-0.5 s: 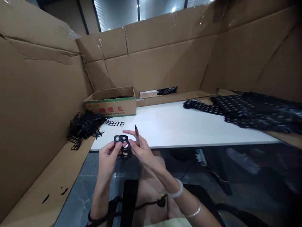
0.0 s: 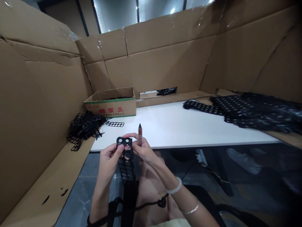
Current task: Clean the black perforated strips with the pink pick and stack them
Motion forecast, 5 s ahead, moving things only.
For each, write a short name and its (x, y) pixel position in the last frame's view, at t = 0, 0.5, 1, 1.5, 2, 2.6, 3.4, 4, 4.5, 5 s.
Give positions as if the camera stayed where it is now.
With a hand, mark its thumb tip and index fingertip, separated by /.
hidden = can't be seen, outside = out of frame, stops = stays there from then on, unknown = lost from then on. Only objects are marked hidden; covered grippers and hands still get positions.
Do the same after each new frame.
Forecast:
black perforated strip: (126, 160) (127, 163) (126, 161) (127, 160) (124, 162) (116, 154) (121, 155) (116, 157) (121, 159) (126, 155)
pink pick: (140, 135) (135, 133) (129, 149) (129, 151) (123, 146) (125, 150) (127, 148) (121, 150) (122, 149) (128, 147)
left hand: (124, 144)/(127, 147) (125, 145)/(128, 150) (121, 142)/(126, 148) (121, 145)/(125, 150) (119, 147)/(122, 148) (111, 142)/(115, 147) (114, 144)/(117, 146) (113, 142)/(112, 148) (117, 144)/(119, 148) (124, 149)/(127, 150)
right hand: (129, 141)/(122, 137) (125, 139)/(127, 141) (134, 152)/(131, 152) (134, 154)/(134, 156) (129, 151)/(126, 152) (130, 152)/(130, 156) (130, 148)/(130, 152) (125, 153)/(123, 154) (126, 152)/(125, 154) (129, 150)/(126, 153)

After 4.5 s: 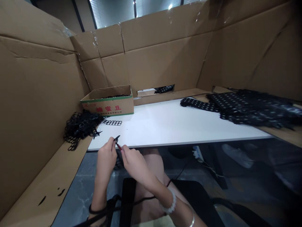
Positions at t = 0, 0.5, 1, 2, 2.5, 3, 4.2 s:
black perforated strip: (118, 158) (123, 154) (113, 159) (119, 160) (69, 171) (88, 169) hidden
pink pick: (120, 148) (125, 145) (130, 143) (139, 123) stops
left hand: (115, 143)/(116, 146) (121, 148)/(124, 149) (111, 141)/(111, 145) (117, 145)/(118, 150) (53, 154)/(57, 159) (73, 148)/(75, 152) (118, 132)/(115, 127)
right hand: (123, 150)/(122, 153) (126, 148)/(123, 151) (132, 143)/(132, 149) (117, 143)/(122, 148) unknown

